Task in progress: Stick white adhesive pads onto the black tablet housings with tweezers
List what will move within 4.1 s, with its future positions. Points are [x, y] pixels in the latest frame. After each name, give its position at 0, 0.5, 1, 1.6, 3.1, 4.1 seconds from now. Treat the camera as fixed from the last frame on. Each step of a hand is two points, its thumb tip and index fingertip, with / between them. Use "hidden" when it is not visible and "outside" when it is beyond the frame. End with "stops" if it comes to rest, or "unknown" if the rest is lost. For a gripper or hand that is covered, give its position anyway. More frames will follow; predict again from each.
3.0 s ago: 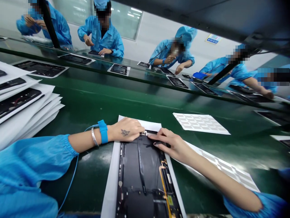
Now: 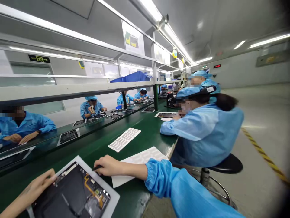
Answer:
black tablet housing on white foam sheet: [72, 194] [50, 163] [39, 172] outside stops
black tweezers: [97, 168] [102, 171] [100, 172] [100, 169] [100, 170] [101, 173]
left hand: [55, 177]/[51, 187] [22, 172]/[17, 175] [40, 165]/[33, 156] [91, 168]/[94, 160] stops
right hand: [96, 173]/[95, 174] [101, 172]/[100, 176] [98, 175]/[98, 176] [96, 172]/[94, 174] [98, 174]/[98, 176] [98, 178]/[97, 180]

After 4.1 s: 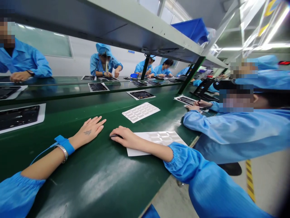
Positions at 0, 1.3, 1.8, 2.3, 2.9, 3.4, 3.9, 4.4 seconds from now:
black tablet housing on white foam sheet: [141, 94] [141, 94] [134, 96] [126, 105] [95, 138] [109, 217] [106, 200] [106, 200]
black tweezers: [115, 136] [116, 124] hidden hidden [128, 120] [175, 128] [169, 133] [166, 132]
left hand: [102, 127]/[105, 120] [100, 127]/[102, 123] [100, 127]/[103, 124] [100, 128]/[103, 124] [103, 149]/[105, 149] [144, 209]/[141, 202] [155, 158]/[160, 148] [155, 157]/[161, 150]
right hand: [111, 139]/[110, 140] [114, 124]/[113, 125] [127, 101]/[128, 98] unknown

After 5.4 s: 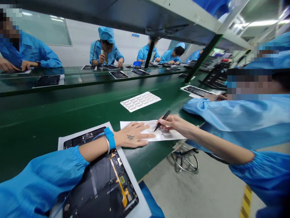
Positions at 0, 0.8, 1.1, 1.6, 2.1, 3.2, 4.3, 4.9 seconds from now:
black tweezers: [162, 121] [105, 119] [105, 119] [104, 120] [104, 120] [101, 126] [113, 120] [114, 119]
white adhesive pad: [153, 131] [94, 134] [101, 133] [101, 134] [102, 134] [101, 134] [104, 134] [104, 134]
left hand: [147, 143]/[154, 137] [84, 139]/[88, 138] [84, 141]/[92, 139] [85, 142]/[93, 139] [85, 142]/[93, 139] [84, 142]/[94, 137] [88, 143]/[99, 137] [87, 143]/[99, 137]
right hand: [157, 120]/[158, 126] [98, 119]/[104, 124] [98, 119]/[107, 126] [97, 120]/[106, 127] [97, 120]/[107, 127] [93, 130]/[96, 134] [106, 121]/[111, 124] [106, 121]/[111, 125]

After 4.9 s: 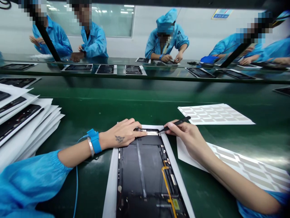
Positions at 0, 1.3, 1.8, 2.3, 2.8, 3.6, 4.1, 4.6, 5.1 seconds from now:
black tablet housing on white foam sheet: [146, 176] [146, 176] [146, 176] [146, 176] [146, 176] [142, 172] [137, 144] [122, 111] [112, 88]
black tweezers: [175, 124] [147, 131] [161, 141] [160, 135] [154, 136] [166, 124] [179, 125] [159, 137] [157, 128]
white adhesive pad: [152, 133] [152, 133] [152, 133] [152, 133] [151, 133] [149, 132] [142, 108] hidden hidden
left hand: [136, 134]/[147, 134] [136, 128]/[138, 131] [138, 132]/[136, 133] [138, 130]/[138, 132] [138, 131]/[138, 133] [138, 128]/[140, 126] [129, 105]/[125, 108] unknown
right hand: [166, 123]/[165, 128] [149, 132]/[146, 135] [157, 138]/[150, 136] [157, 136]/[149, 136] [152, 135]/[143, 135] [159, 124]/[157, 127] [175, 124]/[168, 127] [161, 134]/[151, 129] [155, 124]/[154, 127]

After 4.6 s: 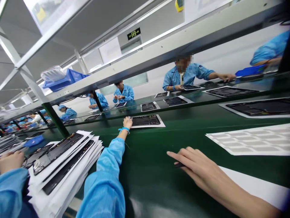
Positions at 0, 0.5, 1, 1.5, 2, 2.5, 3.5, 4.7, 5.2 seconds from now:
black tablet housing on white foam sheet: [143, 143] [129, 124] stops
black tablet housing on white foam sheet: [263, 107] [263, 107] [258, 109] [224, 116] [170, 157] [174, 199] [178, 212] stops
black tweezers: [179, 165] [184, 160] [197, 158] [217, 155] [252, 151] hidden outside outside outside
white adhesive pad: hidden hidden hidden hidden hidden hidden outside outside [272, 178]
right hand: [181, 163]/[168, 156] [181, 155]/[180, 158] [223, 115]/[226, 111] [209, 121]/[206, 120] [222, 146]/[212, 148] outside outside outside outside

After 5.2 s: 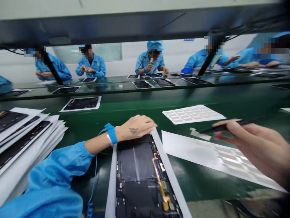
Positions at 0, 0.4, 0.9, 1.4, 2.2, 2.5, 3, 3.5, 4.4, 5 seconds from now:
black tweezers: [224, 127] [147, 118] [148, 120] [148, 120] [148, 120] [155, 115] [149, 127] [149, 129] [161, 124] [161, 125]
white adhesive pad: [200, 134] [141, 130] [144, 133] stops
left hand: [156, 131]/[157, 129] [134, 134]/[134, 134] [134, 135]/[135, 135] [134, 135]/[136, 135] [134, 135]/[139, 134] [133, 135]/[139, 134] [133, 134]/[138, 134] [133, 134]/[138, 134] [133, 136]/[141, 135] [133, 136]/[141, 135]
right hand: [222, 121]/[213, 127] [141, 115]/[146, 123] [143, 118]/[148, 125] [142, 118]/[148, 125] [142, 119]/[147, 126] [148, 114]/[151, 120] [144, 127]/[144, 131] [143, 129]/[142, 132] [154, 122]/[156, 128] [154, 123]/[156, 128]

